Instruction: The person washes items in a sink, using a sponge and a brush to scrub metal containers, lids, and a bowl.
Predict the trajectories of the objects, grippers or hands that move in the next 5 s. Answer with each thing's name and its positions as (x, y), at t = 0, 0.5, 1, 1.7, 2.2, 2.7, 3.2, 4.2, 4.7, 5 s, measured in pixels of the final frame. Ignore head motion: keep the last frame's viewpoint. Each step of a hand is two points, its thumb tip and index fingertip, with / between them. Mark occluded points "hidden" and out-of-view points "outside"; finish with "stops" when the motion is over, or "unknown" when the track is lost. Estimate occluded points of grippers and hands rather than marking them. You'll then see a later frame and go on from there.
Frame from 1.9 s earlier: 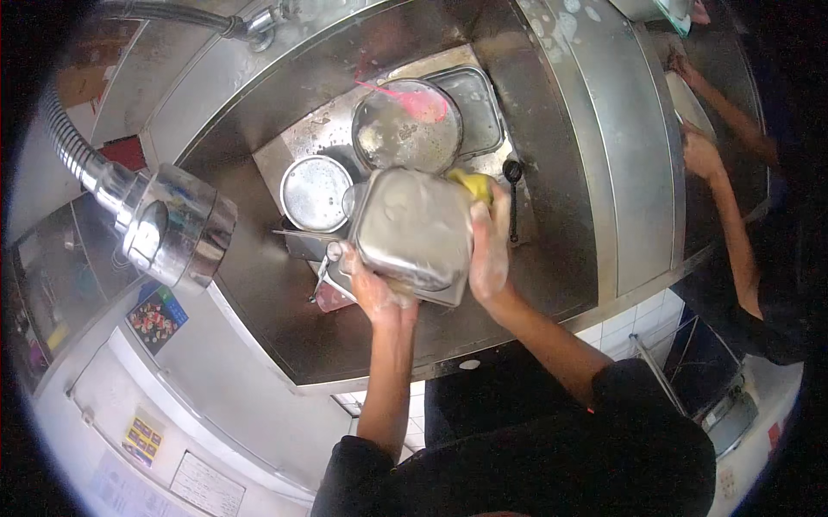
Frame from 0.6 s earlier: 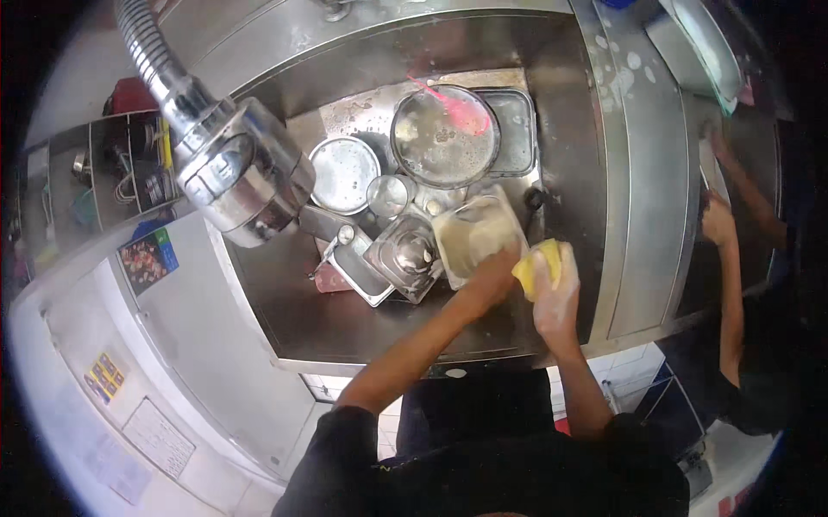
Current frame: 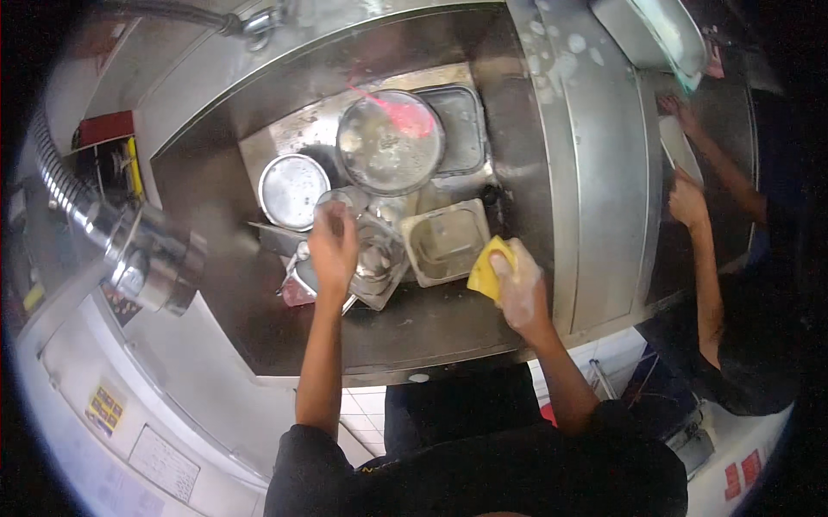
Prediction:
yellow and green sponge: (492, 269) (482, 256) (619, 227) hidden hidden hidden hidden hidden hidden (671, 1)
small black ladle: (493, 207) (493, 207) (481, 196) (457, 177) (409, 221) (341, 287) (341, 281) (313, 216) (297, 208) (334, 229)
chrome tap handle: (263, 22) (263, 22) (263, 22) (263, 22) (287, 12) (272, 14) (278, 12) (278, 4) (270, 14) (270, 14)
left hand: (356, 216)/(348, 208) (397, 234)/(393, 230) (492, 207)/(475, 194) (474, 173)/(449, 163) (352, 212)/(352, 209) (331, 219)/(333, 216) (312, 217)/(322, 211) (324, 206)/(304, 186) (307, 208)/(327, 195) (333, 214)/(358, 195)
right hand: (498, 256)/(506, 248) (488, 267)/(488, 237) (623, 239)/(661, 200) outside outside/(295, 1) (283, 18)/(288, 5) (285, 17)/(289, 5) (287, 12)/outside (645, 17)/(637, 5) (658, 8)/outside

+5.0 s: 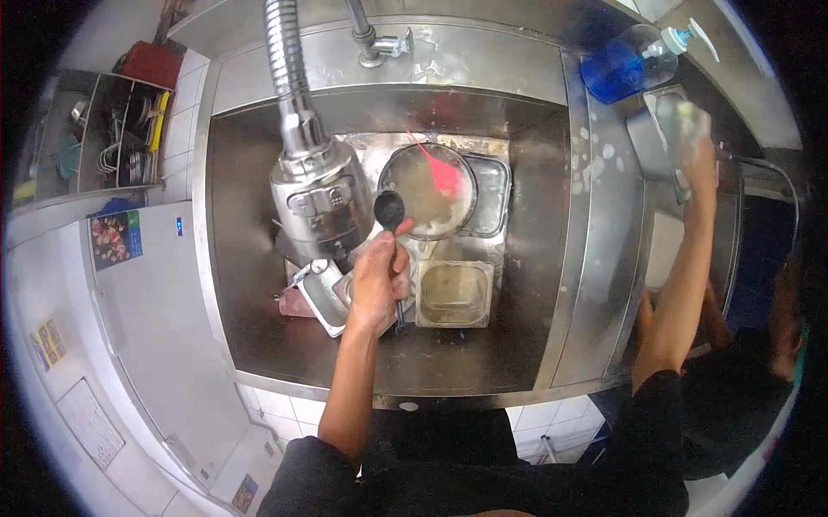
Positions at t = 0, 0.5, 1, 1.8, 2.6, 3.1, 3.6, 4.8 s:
yellow and green sponge: (690, 123) (445, 230) (440, 233) (438, 259) (448, 242) (436, 271) hidden (459, 352)
small black ladle: (393, 248) (427, 273) (425, 287) (428, 287) (439, 295) (448, 288) (435, 298) (429, 313)
left hand: (386, 236)/(407, 227) (429, 256)/(447, 262) (432, 263)/(441, 280) (435, 284)/(434, 285) (441, 287)/(450, 306) (446, 292)/(453, 299) (420, 279)/(430, 273) (409, 266)/(414, 256)
right hand: (678, 129)/(681, 115) (443, 217)/(446, 203) (445, 258)/(449, 230) (450, 267)/(438, 252) (436, 254)/(432, 232) (435, 256)/(432, 253) (423, 290)/(425, 283) (449, 356)/(462, 343)

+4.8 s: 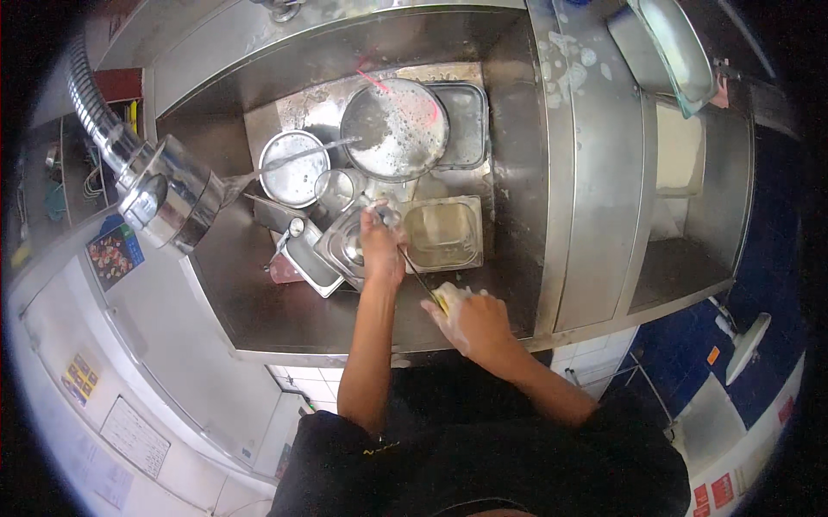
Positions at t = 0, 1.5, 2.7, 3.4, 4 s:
small black ladle: (409, 262) (417, 236) stops
pink plastic rice paddle: (391, 93) (339, 153) (306, 167) (349, 142) (384, 135)
left hand: (382, 215)/(386, 204) (332, 183)/(324, 180) (317, 196)/(311, 204) (360, 163)/(350, 164) (383, 149)/(374, 150)
right hand: (432, 307)/(446, 291) (647, 41)/(647, 21) (655, 20)/(648, 21) (659, 19)/(648, 23) (652, 16)/(647, 17)

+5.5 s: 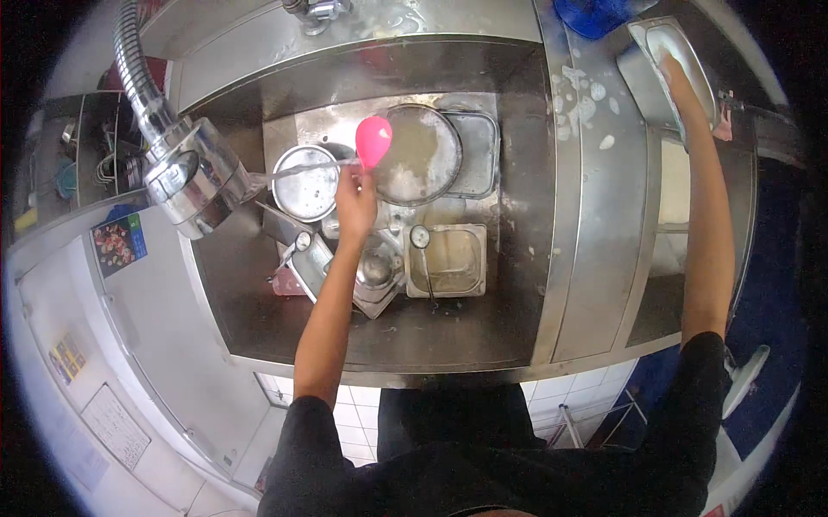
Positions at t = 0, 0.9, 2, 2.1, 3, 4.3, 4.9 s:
yellow and green sponge: hidden (700, 86) hidden hidden (417, 194) (450, 207) (435, 223)
pink plastic rice paddle: (371, 149) (343, 181) (349, 182) (357, 183) (397, 218) (422, 219) (419, 221)
left hand: (368, 172)/(365, 175) (355, 203)/(354, 211) (362, 202)/(361, 212) (369, 199)/(368, 209) (401, 233)/(399, 236) (413, 243)/(411, 241) (416, 251)/(427, 267)
right hand: (661, 66)/(660, 59) (695, 75)/(708, 49) (441, 173)/(424, 148) (445, 177)/(433, 140) (415, 205)/(413, 183) (465, 163)/(456, 176) (436, 178)/(430, 182)

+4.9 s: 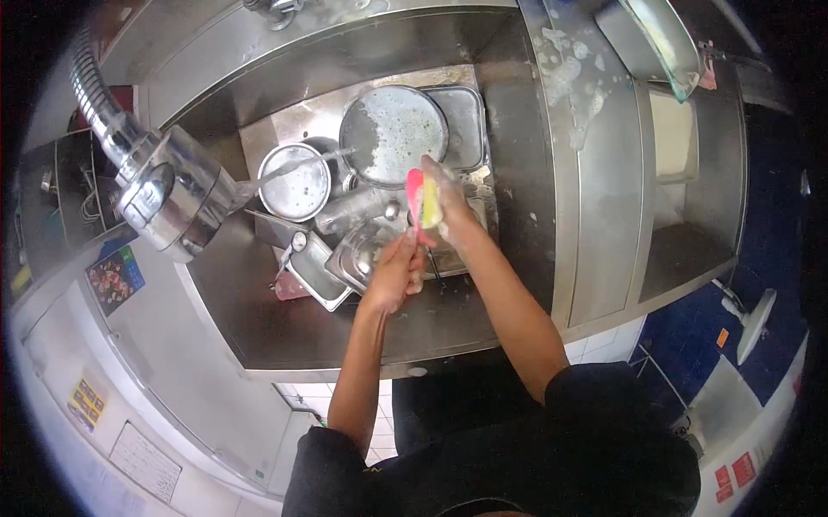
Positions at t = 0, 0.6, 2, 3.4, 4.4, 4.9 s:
yellow and green sponge: (431, 203) (391, 272) (488, 261) (539, 243) hidden hidden
pink plastic rice paddle: (415, 203) (371, 266) (454, 234) stops
round steel pot: (295, 181) (295, 181) (317, 189) hidden (340, 154) (372, 136)
left hand: (416, 233)/(429, 249) (354, 237)/(374, 228) (260, 197)/(251, 202) (251, 166)/(247, 163) (322, 189)/(320, 171) (344, 172)/(352, 160)
right hand: (425, 156)/(419, 162) (369, 238)/(365, 233) (469, 265)/(485, 248) (544, 228)/(555, 195) (640, 18)/(633, 12) (660, 32)/(655, 24)

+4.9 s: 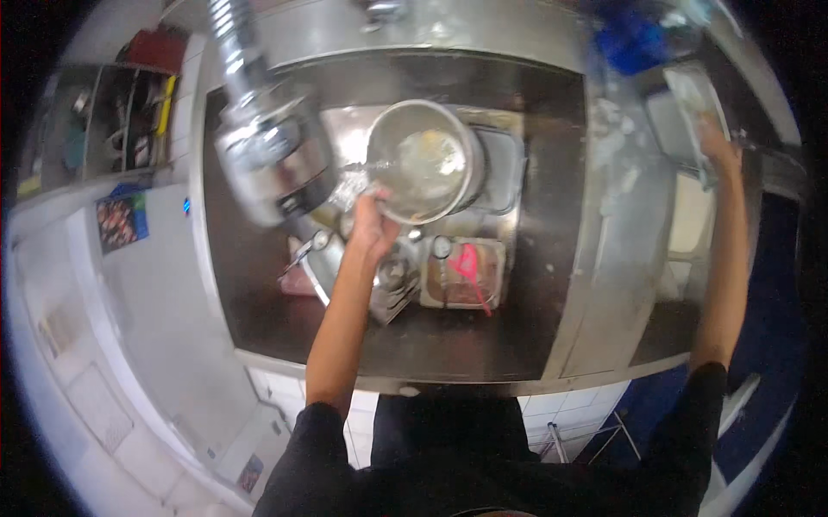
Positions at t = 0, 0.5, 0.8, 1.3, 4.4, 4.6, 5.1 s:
yellow and green sponge: hidden (698, 129) (698, 129) (698, 129) (568, 177) (403, 250) hidden
round steel pot: (423, 162) (467, 170) (526, 127) (605, 111) (396, 223) (410, 256) (388, 258)
left hand: (385, 188)/(394, 179) (421, 196)/(429, 178) (478, 144)/(470, 124) (575, 109)/(533, 77) (338, 220)/(356, 198) (348, 243)/(362, 217) (336, 245)/(355, 227)
right hand: (696, 116)/(692, 108) (727, 54)/(734, 44) unknown

